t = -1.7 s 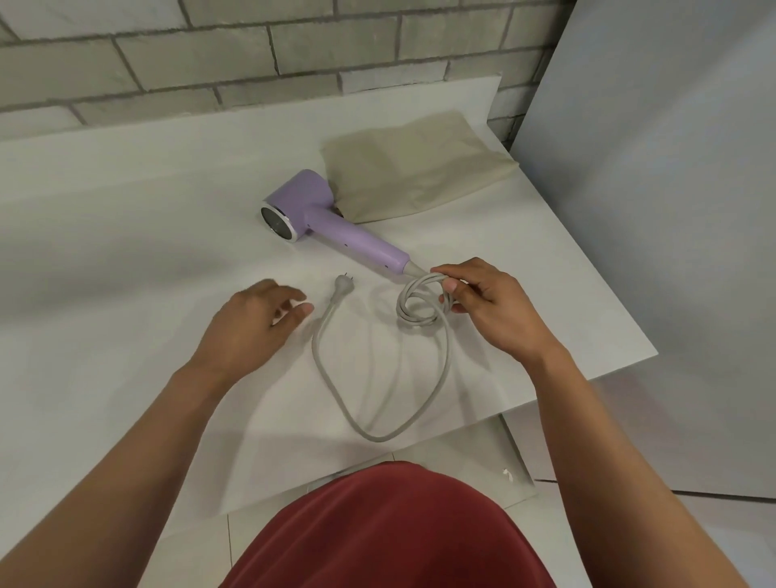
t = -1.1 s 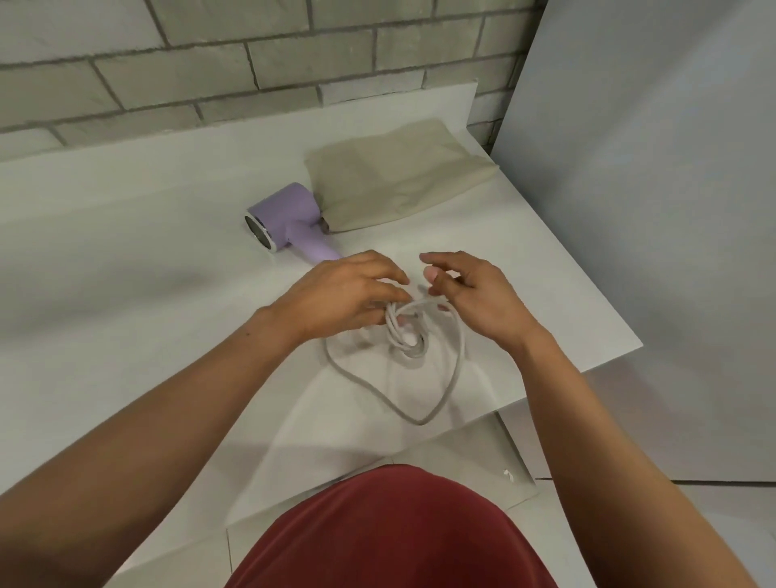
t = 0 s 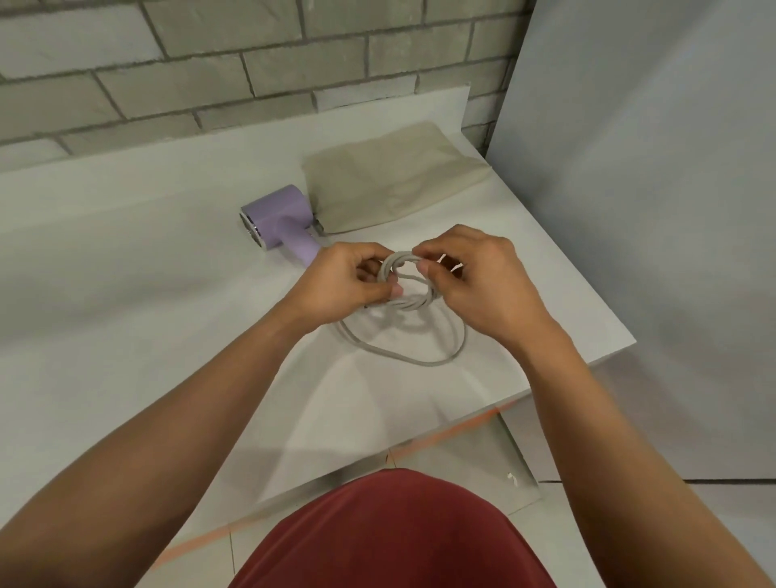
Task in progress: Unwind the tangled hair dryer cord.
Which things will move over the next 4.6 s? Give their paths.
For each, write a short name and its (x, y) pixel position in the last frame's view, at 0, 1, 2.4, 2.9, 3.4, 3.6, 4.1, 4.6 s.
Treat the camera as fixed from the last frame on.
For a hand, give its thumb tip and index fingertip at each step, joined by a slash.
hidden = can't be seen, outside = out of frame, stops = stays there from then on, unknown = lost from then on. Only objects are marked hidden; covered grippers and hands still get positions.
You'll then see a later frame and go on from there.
grey power cord: (407, 284) (404, 271) (418, 282) (411, 282) (409, 295) (410, 296) (400, 296) (398, 306)
left hand: (401, 288)/(400, 270) (407, 265)/(403, 266) (423, 273)/(424, 264) (416, 268)/(413, 268) (408, 273)/(395, 289) (412, 274)/(398, 291) (415, 297)/(397, 290) (405, 286)/(383, 302)
right hand: (421, 263)/(413, 251) (446, 218)/(448, 221) (504, 179)/(494, 189) (420, 253)/(410, 248) (472, 192)/(470, 177) (444, 236)/(409, 197) (406, 255)/(411, 247) (425, 253)/(392, 223)

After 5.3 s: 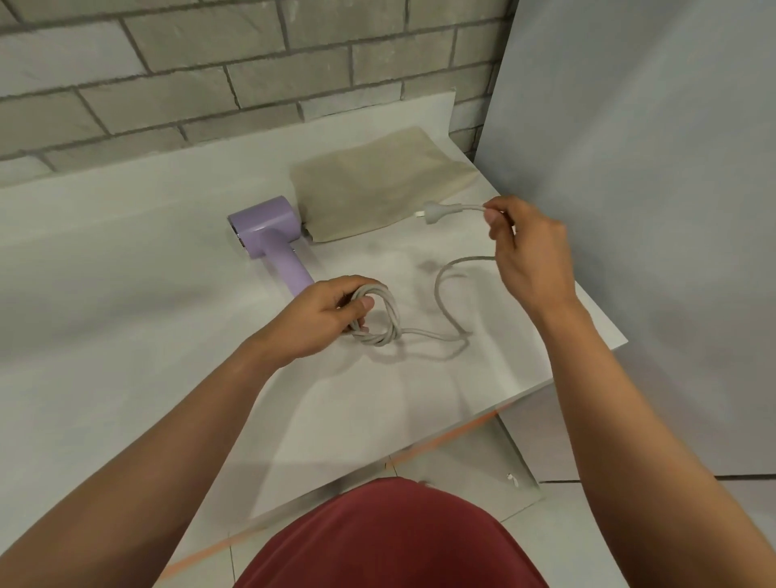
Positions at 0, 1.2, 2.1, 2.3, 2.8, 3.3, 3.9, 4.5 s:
grey power cord: (377, 315) (344, 320) (345, 305) (345, 303) (318, 324) (313, 315) (314, 330) (320, 330)
purple hair dryer: (274, 241) (275, 241) (259, 243) (251, 244) (179, 258) (67, 267) stops
left hand: (370, 298)/(385, 293) (330, 306)/(351, 309) (330, 288)/(358, 274) (341, 285)/(333, 271) (333, 313)/(343, 320) (299, 321)/(303, 303) (290, 314)/(298, 325) (292, 311)/(296, 319)
right hand: (498, 209)/(489, 209) (487, 353)/(474, 355) (461, 293)/(427, 256) (386, 313)/(372, 299) (341, 312)/(324, 301) (333, 299)/(329, 299) (325, 327)/(333, 319) (337, 327)/(343, 323)

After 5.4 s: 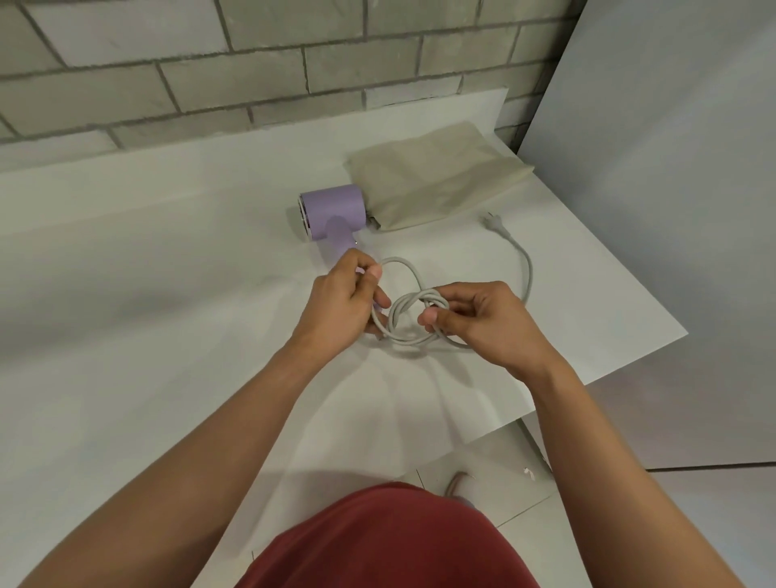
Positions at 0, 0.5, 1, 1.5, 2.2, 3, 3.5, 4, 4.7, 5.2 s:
grey power cord: (413, 315) (421, 314) (424, 307) (426, 309) (437, 302) (434, 299) (440, 304) (448, 322) (446, 313) (437, 327)
left hand: (373, 269)/(376, 272) (376, 225)/(371, 246) (413, 278)/(420, 263) (353, 227)/(352, 200) (365, 232)/(366, 220) (380, 209)/(383, 206) (375, 243)/(376, 246) (278, 295)/(283, 312) (362, 404)/(366, 393) (390, 337)/(390, 352)
right hand: (427, 313)/(419, 304) (434, 309)/(425, 304) (440, 295)/(430, 296) (441, 300)/(431, 294) (450, 292)/(441, 284) (445, 284)/(437, 272) (454, 289)/(445, 274) (464, 306)/(457, 297) (467, 289)/(460, 279) (446, 322)/(441, 304)

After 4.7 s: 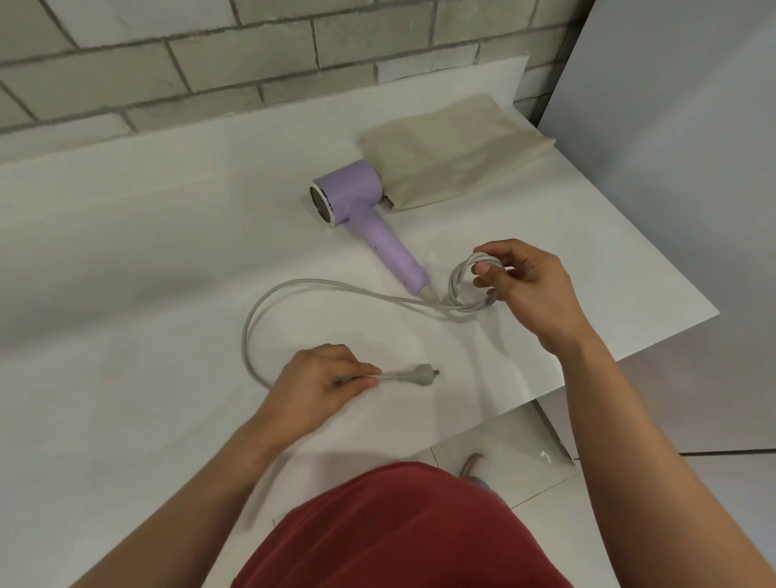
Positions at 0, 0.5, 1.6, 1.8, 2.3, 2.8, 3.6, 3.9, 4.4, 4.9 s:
grey power cord: (461, 291) (451, 305) (462, 319) (469, 314) (486, 312) (491, 285) (495, 266) (470, 267) (462, 263) (462, 258)
purple hair dryer: (363, 215) (363, 215) (373, 203) (378, 202) (378, 202) (373, 196) (355, 191) stops
left hand: (375, 382)/(379, 372) (402, 315)/(403, 331) (455, 318)/(441, 304) (469, 317)/(448, 296) (482, 303)/(476, 268) (480, 273)/(467, 261) (478, 262)/(465, 253) (468, 242)/(460, 239) (482, 245)/(461, 244) (481, 245)/(457, 246)
right hand: (482, 266)/(476, 256) (461, 300)/(455, 281) (476, 300)/(479, 294) (485, 293)/(479, 291) (507, 285)/(502, 290) (546, 271)/(537, 252) (565, 204)/(561, 195) (543, 263)/(534, 233) (497, 233)/(486, 232) (556, 188)/(546, 191)

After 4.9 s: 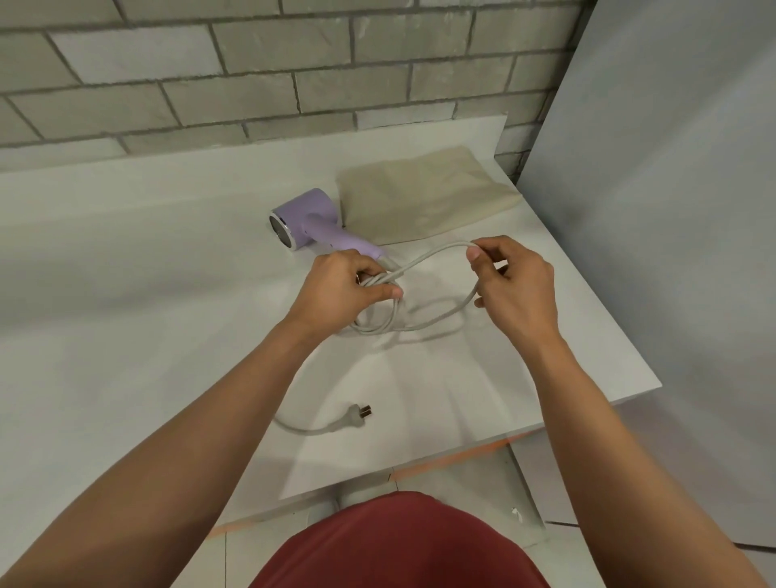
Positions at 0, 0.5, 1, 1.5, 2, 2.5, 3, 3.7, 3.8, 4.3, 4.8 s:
grey power cord: (383, 301) (377, 288) (375, 284) (368, 264) (377, 283) (374, 280) (372, 286) (362, 299) (352, 306) (339, 332) (326, 335)
purple hair dryer: (319, 228) (319, 228) (319, 228) (319, 228) (319, 228) (319, 228) (319, 228) (319, 228) (319, 228) (311, 232) (300, 230)
left hand: (403, 291)/(383, 289) (401, 282)/(389, 276) (396, 273)/(380, 274) (392, 256)/(380, 242) (396, 269)/(384, 261) (396, 279)/(382, 264) (391, 270)/(379, 265) (384, 278)/(367, 281) (377, 281)/(365, 283) (349, 289)/(345, 300) (332, 287)/(329, 303)
right hand: (474, 245)/(467, 246) (397, 273)/(397, 265) (494, 202)/(488, 201) (396, 235)/(395, 231) (491, 204)/(485, 202) (401, 241)/(400, 238) (425, 247)/(411, 202) (452, 222)/(450, 218) (481, 218)/(478, 214) (487, 268)/(485, 269) (470, 312)/(454, 290)

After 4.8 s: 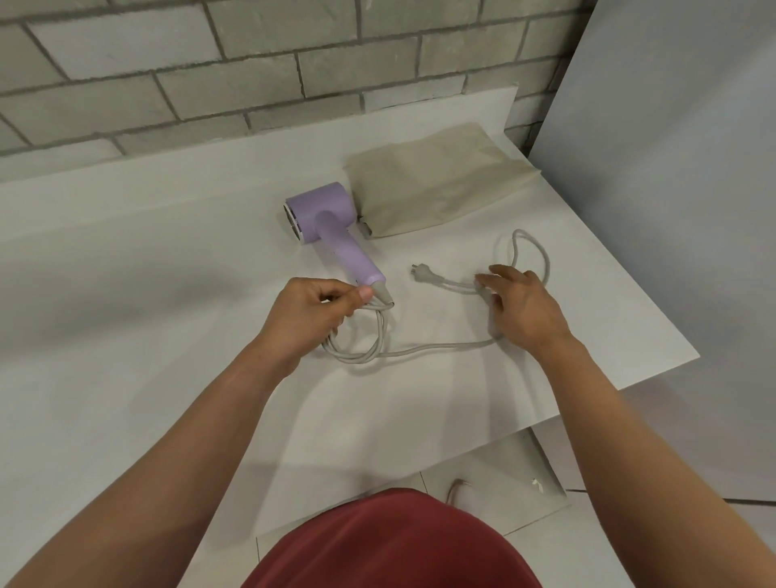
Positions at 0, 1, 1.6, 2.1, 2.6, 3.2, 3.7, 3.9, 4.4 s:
grey power cord: (360, 333) (349, 331) (358, 310) (361, 314) (363, 313) (353, 321) (353, 323) (352, 321) (362, 310)
purple hair dryer: (331, 227) (279, 249) (221, 257) stops
left hand: (370, 285)/(367, 302) (338, 282)/(352, 299) (346, 302)/(350, 290) (350, 275)/(348, 297) (330, 257)/(338, 273) (350, 282)/(361, 279) (307, 262)/(316, 220) (350, 291)/(364, 271) (250, 178)/(263, 187)
right hand: (502, 297)/(483, 275) (364, 349)/(359, 338) (381, 325)/(376, 305) (376, 304)/(388, 300) (373, 321)/(375, 304) (369, 319)/(359, 309) (372, 320)/(359, 314) (364, 317)/(355, 311) (384, 303)/(371, 298)

